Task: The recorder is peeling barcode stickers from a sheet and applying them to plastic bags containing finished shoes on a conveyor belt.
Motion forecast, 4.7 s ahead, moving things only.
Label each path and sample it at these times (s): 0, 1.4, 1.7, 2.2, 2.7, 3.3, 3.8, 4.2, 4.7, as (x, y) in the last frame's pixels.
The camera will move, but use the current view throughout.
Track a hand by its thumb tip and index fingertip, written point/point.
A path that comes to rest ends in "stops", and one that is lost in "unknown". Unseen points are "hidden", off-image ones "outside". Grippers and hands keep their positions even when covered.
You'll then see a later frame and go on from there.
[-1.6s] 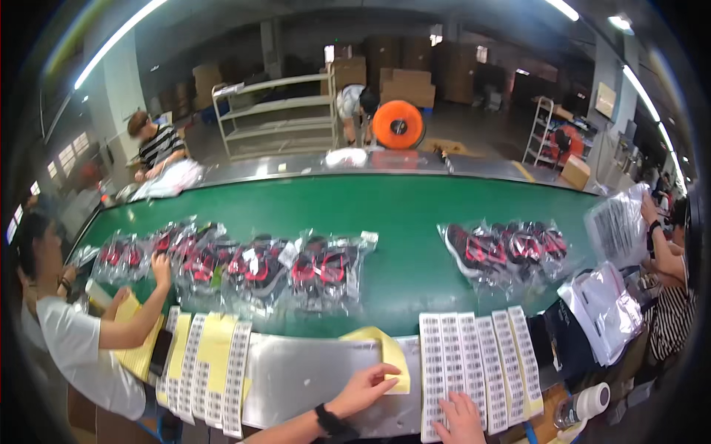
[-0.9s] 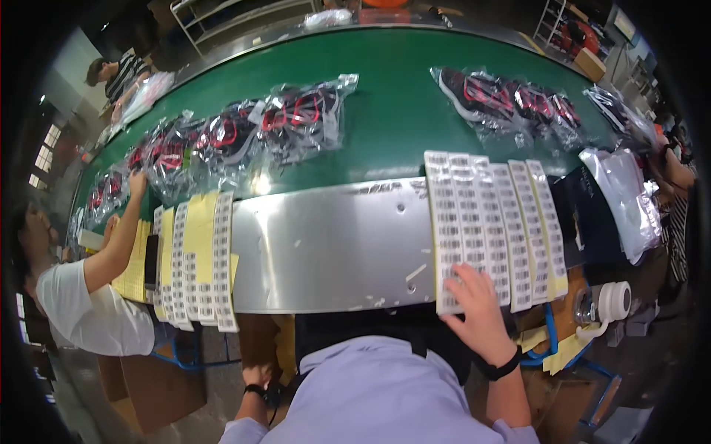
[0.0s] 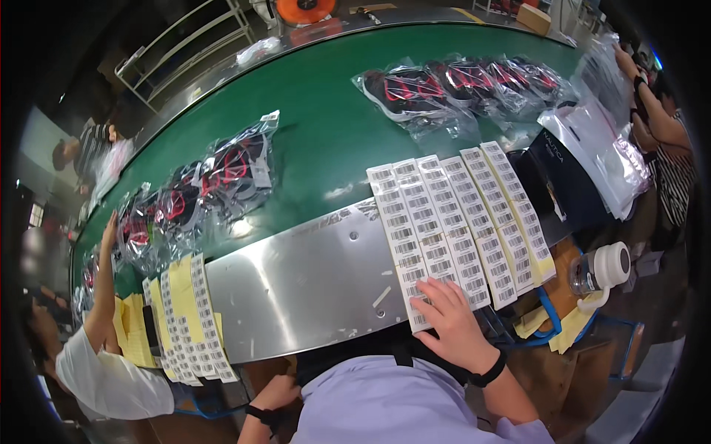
left hand: (299, 387)/(296, 387) (434, 179)/(424, 172) (439, 181)/(433, 177) (439, 177)/(436, 172) (495, 128)/(500, 131) (476, 176)/(474, 165) (442, 179)/(431, 166) (443, 174)/(439, 162) (445, 167)/(437, 161)
right hand: (420, 333)/(416, 302) (448, 302)/(448, 290) (452, 299)/(452, 290) (449, 293)/(450, 287) (438, 279)/(436, 252) (400, 279)/(389, 264) (469, 261)/(470, 249) (470, 265)/(470, 254) (470, 266)/(472, 256)

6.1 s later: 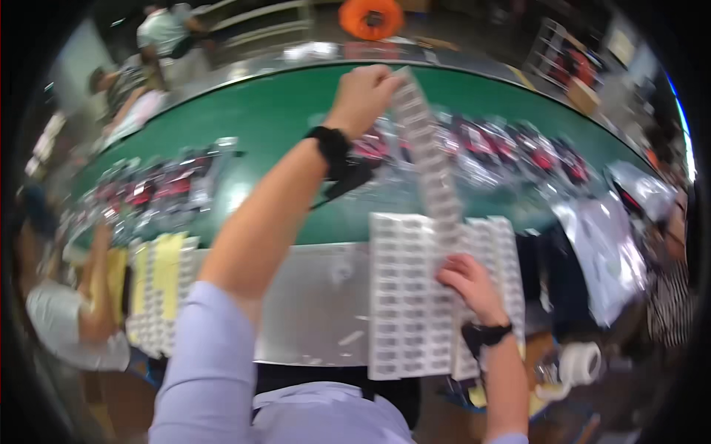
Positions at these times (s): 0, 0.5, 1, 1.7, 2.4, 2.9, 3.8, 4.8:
barcode sticker strip: (433, 172) (272, 303) (212, 237) (197, 228) (215, 206) (200, 202) (220, 233) (208, 227)
white barcode sticker: hidden hidden (307, 205) (298, 203) (289, 221) (278, 222) (297, 236) (314, 207)
left hand: (399, 81)/(391, 89) (364, 250)/(376, 234) (300, 205)/(310, 195) (293, 205)/(301, 192) (290, 231)/(296, 212) (281, 229)/(287, 213) (303, 243)/(309, 228) (312, 228)/(312, 197)
right hand: (445, 274)/(444, 260) (423, 252)/(410, 247) (307, 223)/(303, 226) (310, 195)/(308, 191) (300, 217)/(297, 209) (289, 221)/(288, 211) (312, 231)/(312, 220) (329, 210)/(323, 201)

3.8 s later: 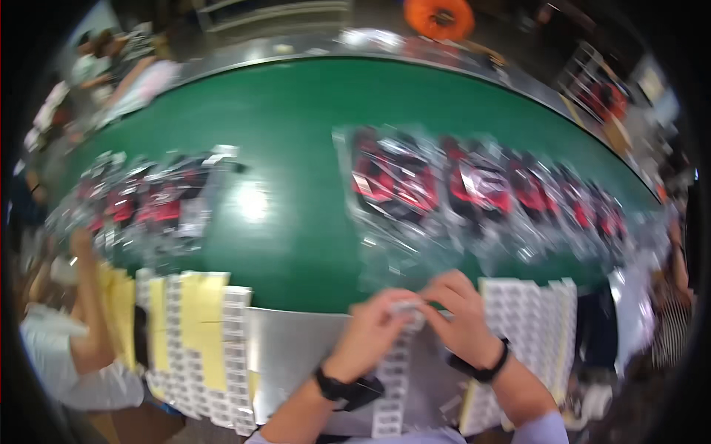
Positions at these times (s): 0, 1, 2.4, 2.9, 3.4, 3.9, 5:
barcode sticker strip: (393, 372) (412, 355) (426, 338) (420, 351) (421, 363) (428, 351) (426, 299)
bagged black and red shoes: (392, 186) (392, 186) (376, 179) (301, 191) (297, 196) (296, 189) (277, 189)
white barcode sticker: (407, 307) (420, 284) (390, 128) (345, 115) (351, 112) (346, 99) (317, 108)
left hand: (411, 313)/(416, 296) (432, 305)/(430, 265) (437, 310)/(437, 283) (435, 314)/(433, 284) (435, 322)/(433, 296) (436, 309)/(432, 279) (423, 301)/(433, 284)
right hand: (429, 306)/(433, 296) (458, 292)/(460, 286) (412, 186)/(437, 145) (359, 171)/(379, 132) (341, 143)/(362, 123) (353, 133)/(371, 110) unknown

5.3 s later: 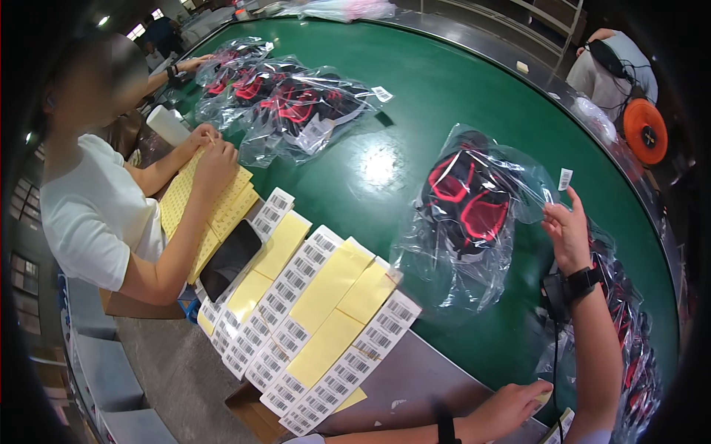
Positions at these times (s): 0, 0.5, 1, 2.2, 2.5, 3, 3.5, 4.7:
barcode sticker strip: (541, 400) (529, 405) (528, 408) (492, 427) (502, 419) (505, 426) stops
bagged black and red shoes: (467, 205) (454, 198) (444, 194) (444, 184) stops
white barcode sticker: (564, 179) (559, 171) (540, 169) (530, 159) stops
white barcode sticker: hidden hidden hidden (529, 385) (536, 375) (532, 378) (539, 377) (539, 374)
left hand: (539, 403)/(551, 391) (534, 403)/(544, 387) (534, 406)/(544, 391) (524, 389)/(531, 376) (529, 385)/(539, 365) (526, 382)/(535, 371) (532, 381)/(540, 370) (533, 378)/(538, 368)
right hand: (551, 205)/(564, 186) (564, 171)/(563, 174) (542, 169)/(537, 170) (559, 317)/(560, 295) (546, 386)/(554, 367) (544, 385)/(550, 378) stops

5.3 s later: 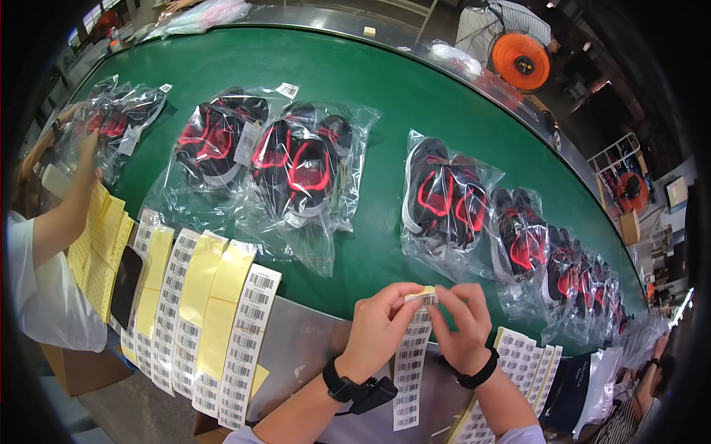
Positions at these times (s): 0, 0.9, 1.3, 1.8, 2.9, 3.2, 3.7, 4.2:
barcode sticker strip: (410, 360) (421, 350) (428, 342) (429, 345) (434, 347) (439, 342) (437, 359) (443, 357)
bagged black and red shoes: (300, 164) (300, 164) (300, 164) (264, 156) (257, 144) (221, 129) stops
white barcode sticker: (420, 296) (422, 295) (410, 78) (360, 101) (331, 113) (286, 88) stops
left hand: (416, 300)/(418, 290) (423, 305)/(422, 281) (424, 304)/(415, 276) (430, 315)/(423, 287) (427, 320)/(422, 284) (431, 311)/(429, 287) (435, 314)/(439, 297) (444, 324)/(445, 293)
right hand: (435, 307)/(437, 294) (438, 305)/(440, 293) (399, 113)/(419, 92) (357, 125)/(376, 107) (340, 116)/(342, 113) (405, 104)/(404, 84) (463, 310)/(465, 301) (468, 312)/(472, 308)

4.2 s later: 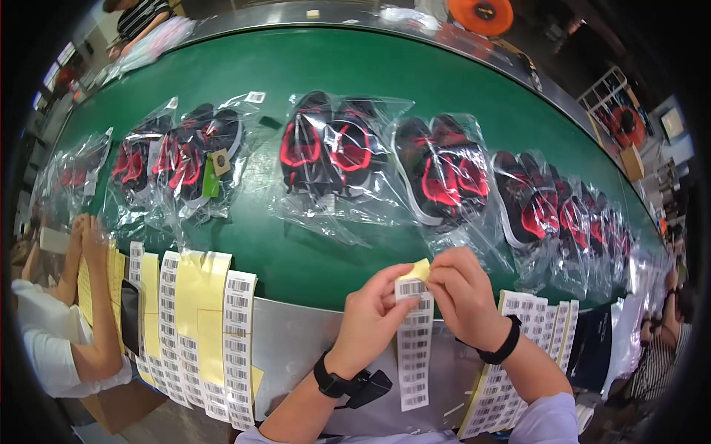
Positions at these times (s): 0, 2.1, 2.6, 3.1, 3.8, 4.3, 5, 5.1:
barcode sticker strip: (414, 339) (424, 345) (427, 346) (425, 342) (427, 331) (418, 335) (431, 320) (426, 313)
bagged black and red shoes: (331, 150) (250, 184) (234, 182) (220, 176) stops
white barcode sticker: (411, 287) (368, 103) (334, 122) (329, 132) hidden hidden hidden hidden
white barcode sticker: hidden hidden hidden hidden (417, 285) (423, 287) (428, 277) (434, 276)
left hand: (413, 301)/(410, 268) (429, 312)/(428, 279) (432, 313)/(430, 281) (428, 311)/(424, 273) (410, 292)/(411, 273) (419, 294)/(420, 270) (423, 294)/(416, 257) (413, 287)/(404, 252)
right hand: (434, 286)/(435, 280) (358, 148)/(377, 115) (346, 119)/(354, 119) (404, 116)/(407, 91) (437, 269)/(436, 261) (443, 285)/(445, 278) (452, 271)/(454, 267) (462, 261)/(464, 257)

